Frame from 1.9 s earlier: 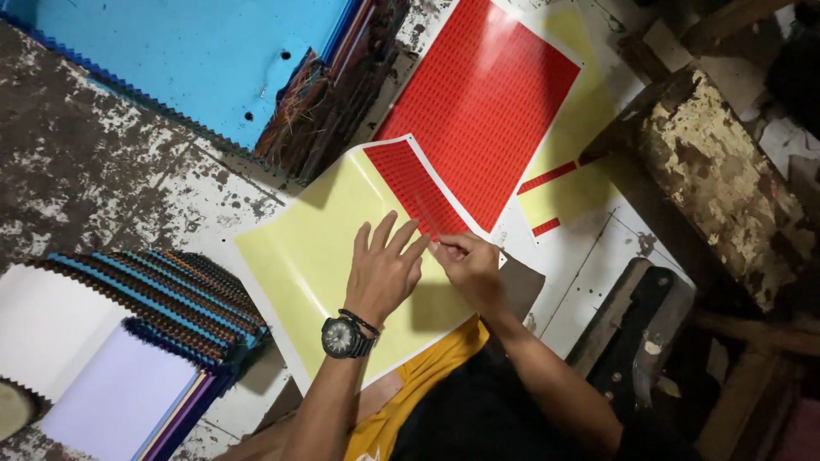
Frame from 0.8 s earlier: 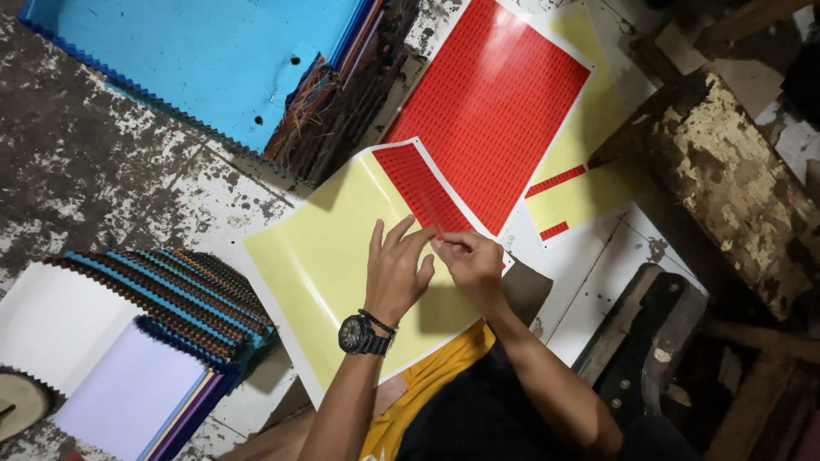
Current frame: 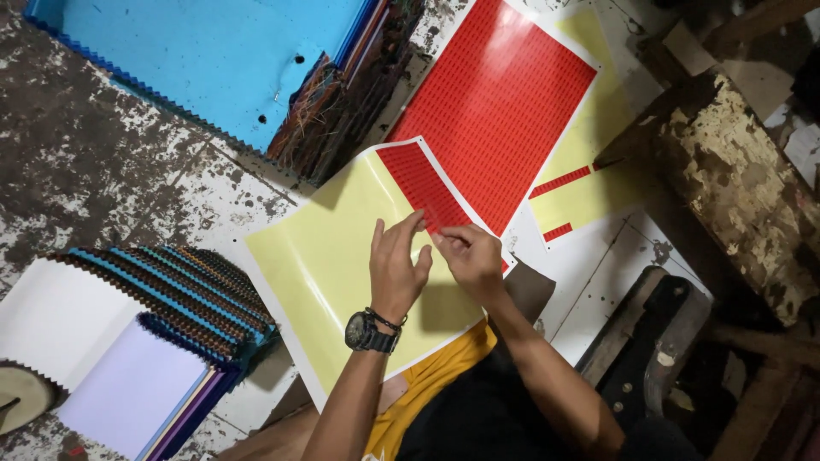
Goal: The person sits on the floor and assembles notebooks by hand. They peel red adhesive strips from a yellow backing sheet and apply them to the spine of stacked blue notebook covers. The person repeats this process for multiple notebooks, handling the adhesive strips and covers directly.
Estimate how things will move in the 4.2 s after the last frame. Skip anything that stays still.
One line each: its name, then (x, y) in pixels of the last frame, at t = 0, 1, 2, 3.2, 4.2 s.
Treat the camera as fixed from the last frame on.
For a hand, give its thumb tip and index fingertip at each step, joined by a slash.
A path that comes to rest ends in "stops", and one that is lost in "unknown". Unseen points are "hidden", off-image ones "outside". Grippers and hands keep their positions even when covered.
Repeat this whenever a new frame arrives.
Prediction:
left hand: (429, 249)/(422, 212) (423, 241)/(418, 202) (418, 237)/(388, 199) (405, 222)/(386, 195) (412, 235)/(398, 198)
right hand: (433, 240)/(439, 232) (427, 235)/(434, 225) (435, 230)/(434, 223) (426, 230)/(434, 220) (427, 230)/(428, 216)

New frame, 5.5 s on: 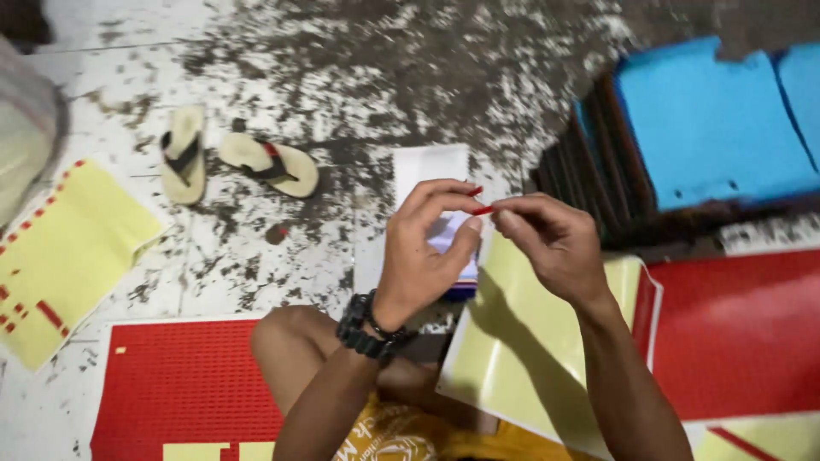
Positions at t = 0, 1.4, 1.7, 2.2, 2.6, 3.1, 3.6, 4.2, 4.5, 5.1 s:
small red sticker: (482, 210) (399, 169) (399, 168) hidden hidden hidden hidden hidden hidden hidden
small red sticker: (474, 191) hidden hidden (384, 167) (397, 165) (402, 168) (403, 169) hidden hidden hidden
small red sticker: hidden hidden hidden hidden hidden hidden hidden (385, 175) (390, 177) (399, 165)
left hand: (480, 221)/(481, 206) (392, 189)/(395, 173) (388, 191)/(393, 173) (374, 184)/(376, 148) (373, 181)/(380, 154) (382, 190)/(395, 171) (383, 185)/(395, 174) (362, 176)/(364, 140) (370, 173)/(376, 143) (393, 188)/(398, 176)
right hand: (502, 218)/(500, 204) (408, 180)/(407, 175) (422, 168)/(419, 157) (408, 187)/(411, 179) (412, 175)/(406, 172) (417, 181)/(414, 178) (425, 165)/(423, 156) (413, 190)/(406, 185) (409, 187)/(404, 185) (414, 180)/(413, 180)

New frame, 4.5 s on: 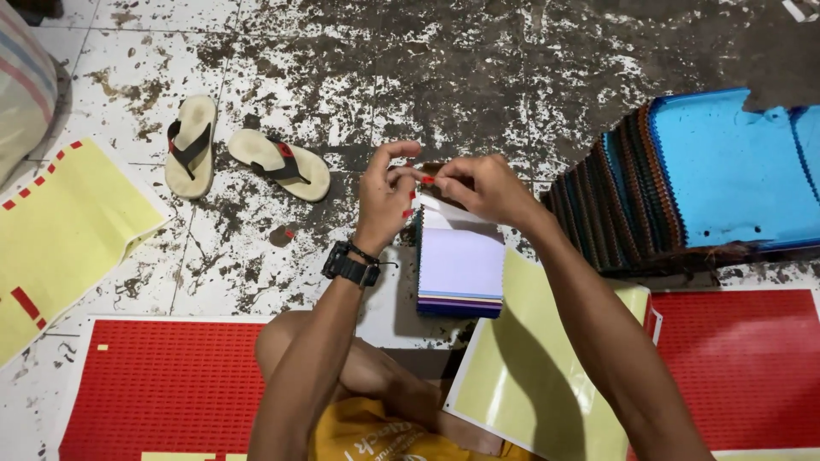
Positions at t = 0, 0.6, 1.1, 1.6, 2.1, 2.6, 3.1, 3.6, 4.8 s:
small red sticker: (411, 195) hidden hidden (404, 186) (412, 191) hidden hidden hidden (435, 169)
left hand: (406, 173)/(417, 143) (424, 191)/(430, 180) (423, 195)/(432, 177) (406, 163)/(413, 150) (417, 159)/(423, 143) (426, 189)/(429, 182) (424, 192)/(433, 176) (412, 181)/(426, 168) (429, 184)/(426, 181)
right hand: (445, 193)/(440, 190) (446, 185)/(443, 185) (455, 177)/(455, 166) (450, 199)/(452, 196) (440, 188)/(436, 184) (444, 179)/(439, 176) (446, 188)/(439, 181) (459, 166)/(464, 173) (446, 181)/(443, 181)

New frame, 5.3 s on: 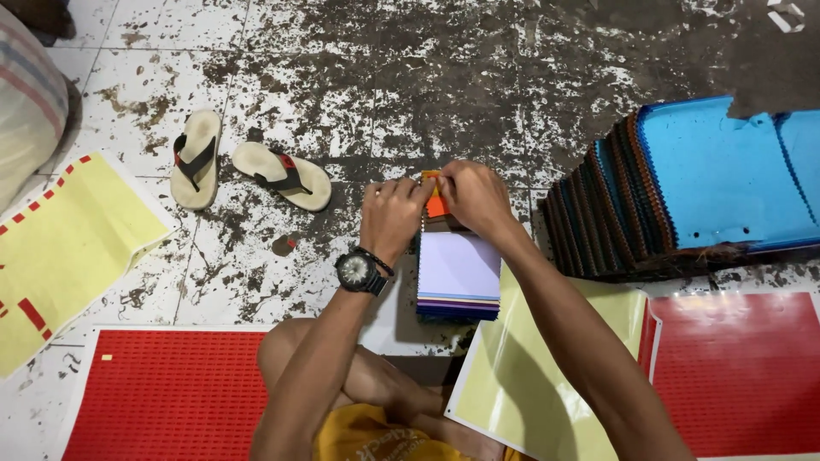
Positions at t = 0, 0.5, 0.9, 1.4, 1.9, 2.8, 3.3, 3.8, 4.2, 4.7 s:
small red sticker: hidden hidden (408, 213) (427, 207) (432, 179) (431, 175) hidden hidden hidden hidden
left hand: (421, 196)/(432, 182) (418, 192)/(430, 183) (413, 170)/(420, 165) (414, 157)/(422, 161) (425, 194)/(427, 192) (424, 197)/(433, 185) (417, 184)/(424, 170) (425, 193)/(431, 208) (424, 189)/(425, 214) (418, 177)/(431, 200)
right hand: (442, 187)/(440, 185) (450, 184)/(455, 176) (450, 206)/(449, 200) (439, 209)/(436, 206) (445, 188)/(442, 187) (448, 188)/(449, 175) (458, 174)/(467, 185) (473, 227)/(452, 195) (464, 222)/(440, 181) (459, 203)/(455, 197)

